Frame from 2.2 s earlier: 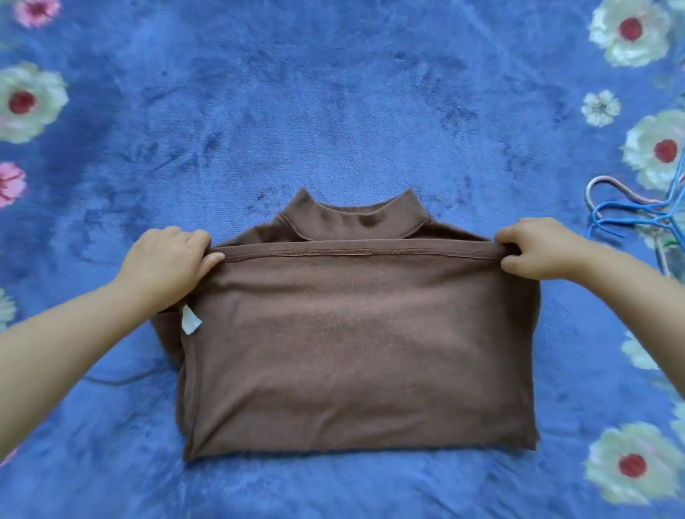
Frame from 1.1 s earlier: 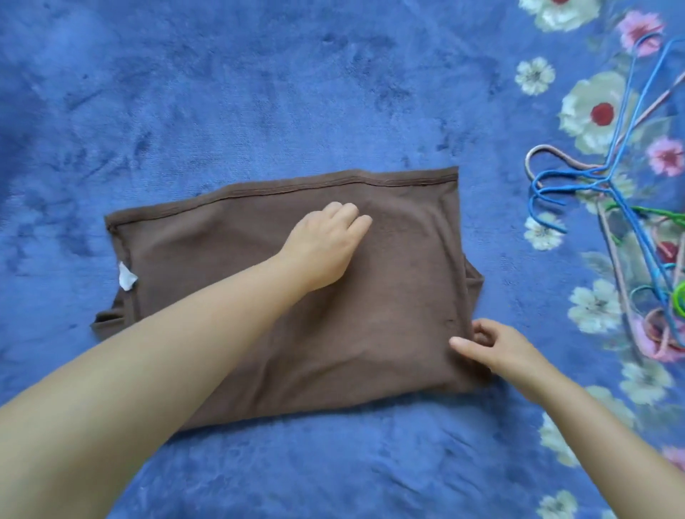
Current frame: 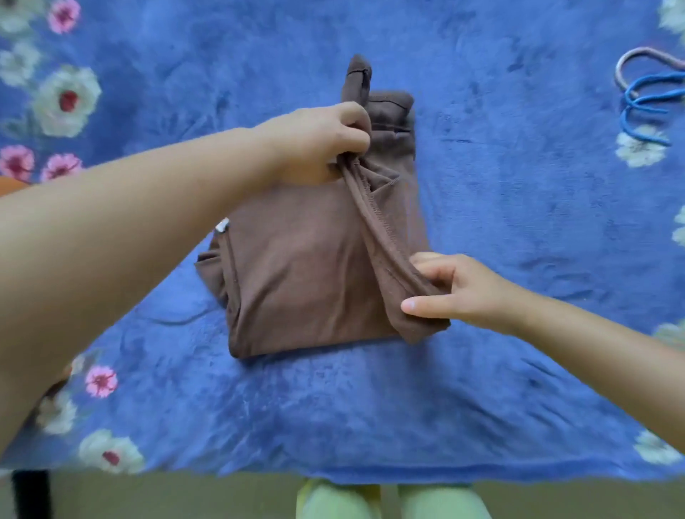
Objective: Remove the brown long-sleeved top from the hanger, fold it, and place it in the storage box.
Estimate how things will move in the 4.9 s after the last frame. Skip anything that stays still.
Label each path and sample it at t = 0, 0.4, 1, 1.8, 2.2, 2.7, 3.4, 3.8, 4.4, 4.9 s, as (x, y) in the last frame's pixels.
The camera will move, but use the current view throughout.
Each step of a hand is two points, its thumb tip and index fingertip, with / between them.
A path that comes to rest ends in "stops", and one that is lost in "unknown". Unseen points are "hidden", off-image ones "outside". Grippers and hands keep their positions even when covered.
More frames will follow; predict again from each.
brown long-sleeved top: (321, 241) (270, 250) (248, 252) (278, 277) (263, 260) (269, 260) (257, 272) (115, 305) outside outside
left hand: (337, 161)/(345, 156) (217, 216)/(227, 214) (199, 286)/(242, 274) (227, 306)/(239, 306) (214, 252)/(219, 266) (217, 234)/(208, 260) (234, 265)/(250, 260) (131, 281)/(158, 269) outside outside
right hand: (400, 307)/(408, 309) (261, 345)/(279, 346) (308, 340)/(290, 330) (311, 305)/(324, 306) (362, 236)/(359, 247) (358, 194)/(363, 218) (330, 237)/(331, 240) (202, 265)/(256, 231) outside outside

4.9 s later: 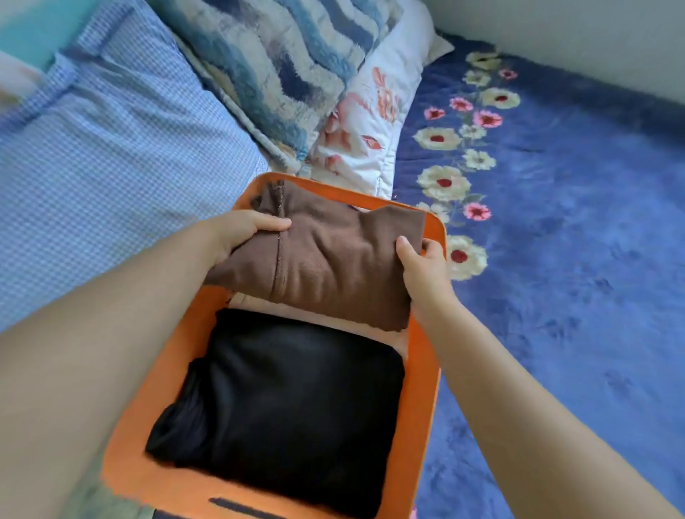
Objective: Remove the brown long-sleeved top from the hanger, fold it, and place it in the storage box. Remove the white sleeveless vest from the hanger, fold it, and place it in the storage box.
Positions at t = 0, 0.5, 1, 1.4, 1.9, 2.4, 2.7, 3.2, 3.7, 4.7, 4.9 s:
brown long-sleeved top: (326, 255) (329, 264) (332, 260) (347, 272) (455, 393) hidden hidden hidden hidden hidden hidden
left hand: (294, 223)/(300, 219) (327, 248)/(327, 224) (330, 263)/(328, 234) (318, 259)/(321, 234) outside unknown
right hand: (401, 232)/(404, 237) (360, 249)/(367, 229) (355, 256)/(367, 247) (373, 261)/(378, 238) outside unknown

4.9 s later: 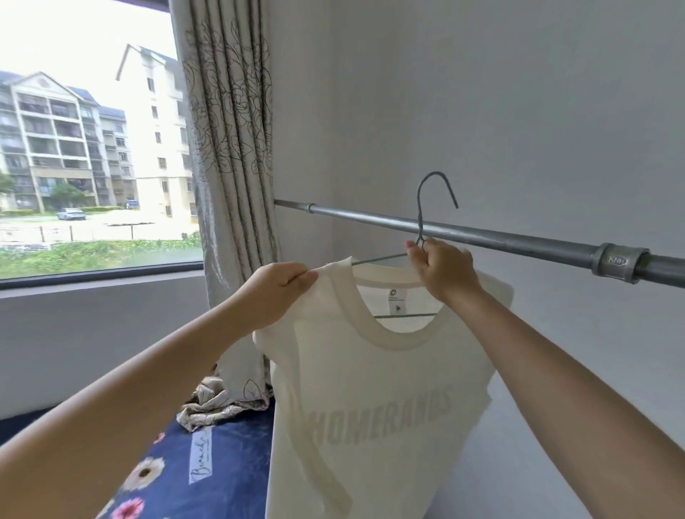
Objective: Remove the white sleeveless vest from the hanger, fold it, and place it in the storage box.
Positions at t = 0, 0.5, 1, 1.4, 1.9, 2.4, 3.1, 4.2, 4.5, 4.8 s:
white sleeveless vest: (369, 401) (371, 441) (296, 473) (140, 502) (144, 489) outside outside outside outside outside
gray-green wire hanger: (412, 268) (368, 294) (306, 311) (208, 330) (213, 307) (205, 302) outside hidden hidden hidden
left hand: (312, 272)/(294, 292) (245, 290)/(236, 308) (93, 318)/(42, 358) outside outside outside outside outside outside unknown
right hand: (409, 240)/(420, 267) (343, 241)/(376, 277) (283, 243)/(312, 273) (78, 308)/(142, 317) (207, 254)/(206, 281) (251, 305)/(233, 303) outside (18, 461)/(62, 461) outside outside

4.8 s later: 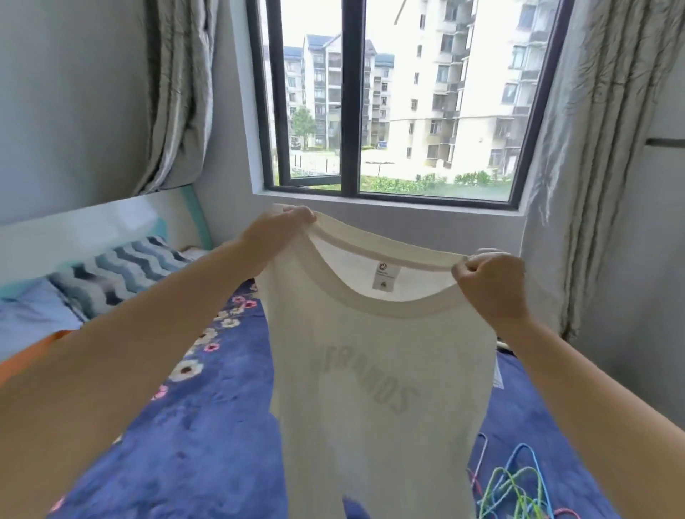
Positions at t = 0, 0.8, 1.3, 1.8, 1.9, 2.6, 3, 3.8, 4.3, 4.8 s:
white sleeveless vest: (377, 380) (218, 354) (160, 329) outside outside (175, 431) (219, 430) (258, 452) (247, 470) (223, 504)
left hand: (323, 214)/(312, 226) (143, 221)/(143, 213) (84, 186)/(88, 189) outside outside (159, 311)/(163, 310) (215, 346)/(205, 347) (259, 370)/(249, 367) (248, 407)/(250, 397) (206, 498)/(220, 481)
right hand: (461, 269)/(479, 283) (316, 258)/(295, 224) (220, 222)/(245, 231) (24, 329)/(125, 294) (36, 316)/(127, 247) (285, 335)/(280, 339) (311, 366)/(306, 364) (316, 384)/(329, 388) (301, 429)/(307, 429) (327, 480)/(332, 481)

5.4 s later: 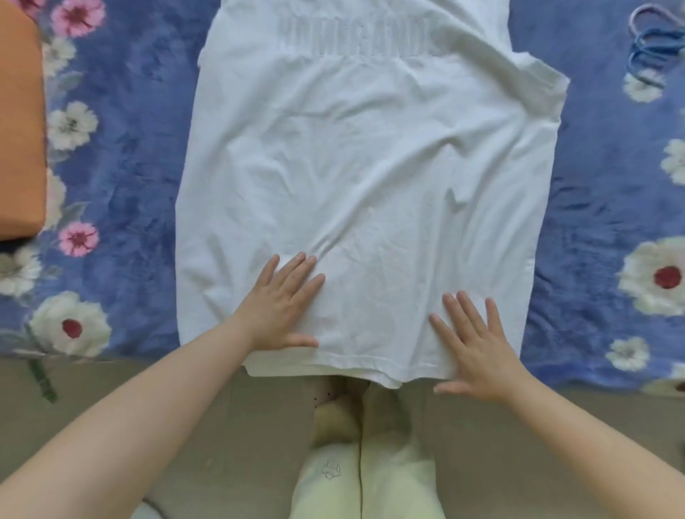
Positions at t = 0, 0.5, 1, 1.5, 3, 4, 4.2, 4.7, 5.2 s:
white sleeveless vest: (369, 182) (366, 187) (369, 193) (355, 181) (384, 225) (385, 168) (381, 168) (348, 138) (328, 122)
left hand: (323, 334)/(326, 266) (239, 360)/(242, 303) (167, 366)/(188, 343) (133, 294)/(131, 292) (200, 412)/(217, 433) (181, 181)/(186, 179) (188, 176)/(185, 190) (213, 197)/(195, 203) (197, 195)/(182, 208)
right hand: (429, 384)/(425, 306) (541, 376)/(511, 359) unknown

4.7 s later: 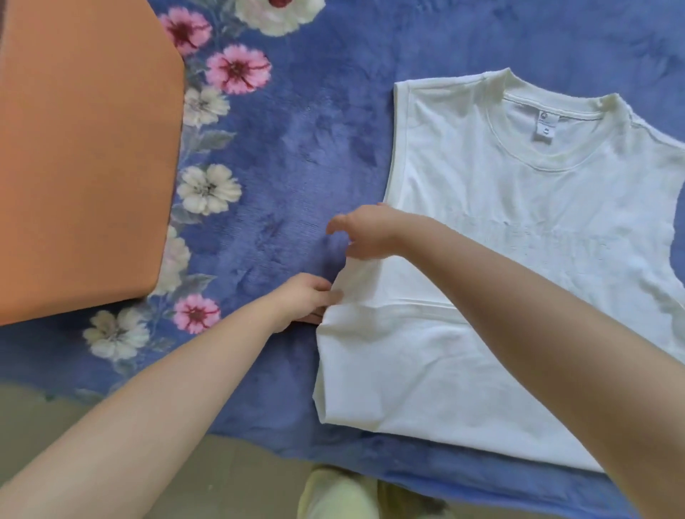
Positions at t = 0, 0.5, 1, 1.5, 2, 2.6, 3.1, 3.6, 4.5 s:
white sleeveless vest: (503, 273) (498, 264) (498, 281) (532, 271) (561, 227) (517, 224) (533, 220) (544, 218) (586, 244)
left hand: (346, 293)/(335, 304) (324, 283)/(314, 300) (372, 305)/(366, 287) (360, 235)/(367, 247) (387, 65)/(390, 67) (375, 67)/(372, 68) (473, 124)/(479, 92) (639, 171)/(665, 165) (670, 124)/(657, 130)
right hand: (338, 240)/(325, 223) (375, 203)/(357, 204) (613, 365)/(604, 358) outside outside outside/(680, 126) (676, 180)/outside outside/(642, 307) outside

